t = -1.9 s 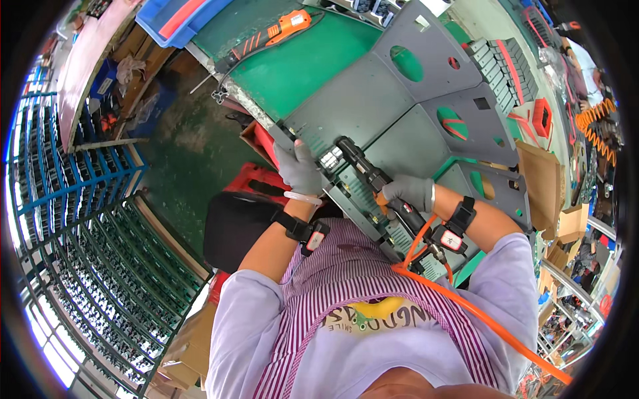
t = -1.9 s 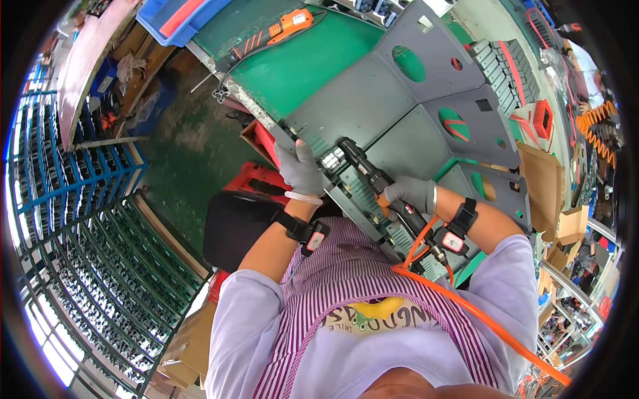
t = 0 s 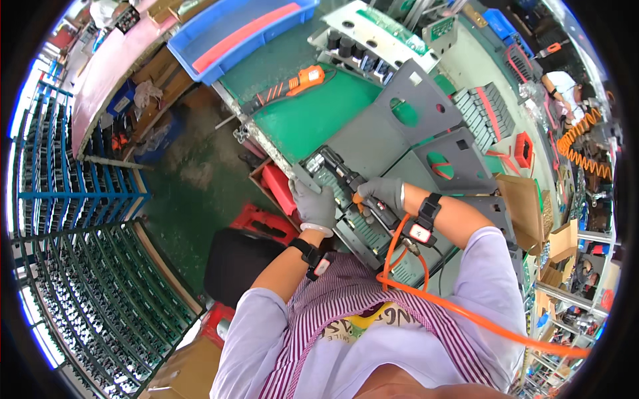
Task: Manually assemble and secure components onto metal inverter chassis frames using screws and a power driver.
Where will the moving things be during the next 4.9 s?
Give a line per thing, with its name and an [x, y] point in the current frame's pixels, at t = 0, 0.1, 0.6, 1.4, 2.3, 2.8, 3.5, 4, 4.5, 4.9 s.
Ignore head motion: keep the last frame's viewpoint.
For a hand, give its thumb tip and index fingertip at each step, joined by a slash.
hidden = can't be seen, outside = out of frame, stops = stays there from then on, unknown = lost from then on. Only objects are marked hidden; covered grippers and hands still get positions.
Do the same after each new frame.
black pneumatic driver with orange hose: [361, 190] [363, 189] [508, 304] [601, 223] hidden hidden hidden hidden hidden hidden
gray metal chassis frame: hidden hidden [487, 335] [493, 312] [467, 276] [454, 291] [495, 354] [495, 350] [495, 350] hidden
gray metal chassis frame: [479, 214] [479, 214] [479, 214] [479, 214] hidden hidden [492, 368] hidden hidden hidden
left hand: [324, 186]/[297, 178] [323, 185]/[297, 176] [299, 215]/[299, 199] [419, 301]/[402, 297] [385, 295]/[385, 288] [369, 283]/[373, 271] [485, 325]/[481, 320] [485, 322]/[474, 318] [300, 331]/[291, 324] [266, 350]/[264, 350]
right hand: [356, 196]/[360, 205] [358, 197]/[362, 205] [494, 333]/[497, 314] [602, 236]/[602, 229] [543, 274]/[544, 269] [494, 233]/[492, 223] [502, 366]/[502, 362] [508, 359]/[516, 355] [404, 289]/[410, 272] [374, 259]/[378, 238]

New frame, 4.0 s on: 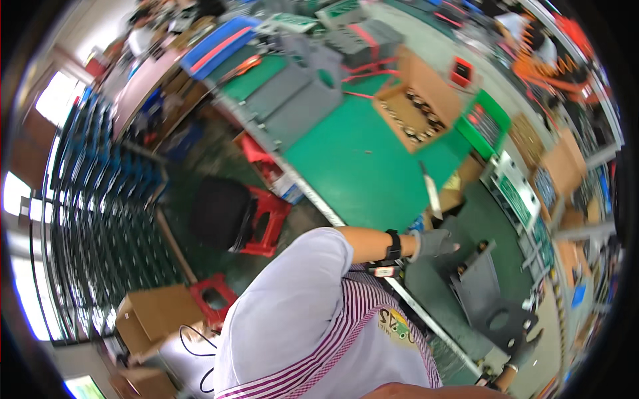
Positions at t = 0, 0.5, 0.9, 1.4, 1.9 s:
left hand: [453, 246]/[439, 246] [239, 248]/[238, 246] [223, 290]/[224, 293] [220, 280]/[221, 281] [175, 175]/[176, 175]
right hand: [525, 330]/[538, 325] [318, 187]/[320, 167] [302, 175]/[297, 150] [303, 176]/[299, 154] [235, 162]/[235, 157]

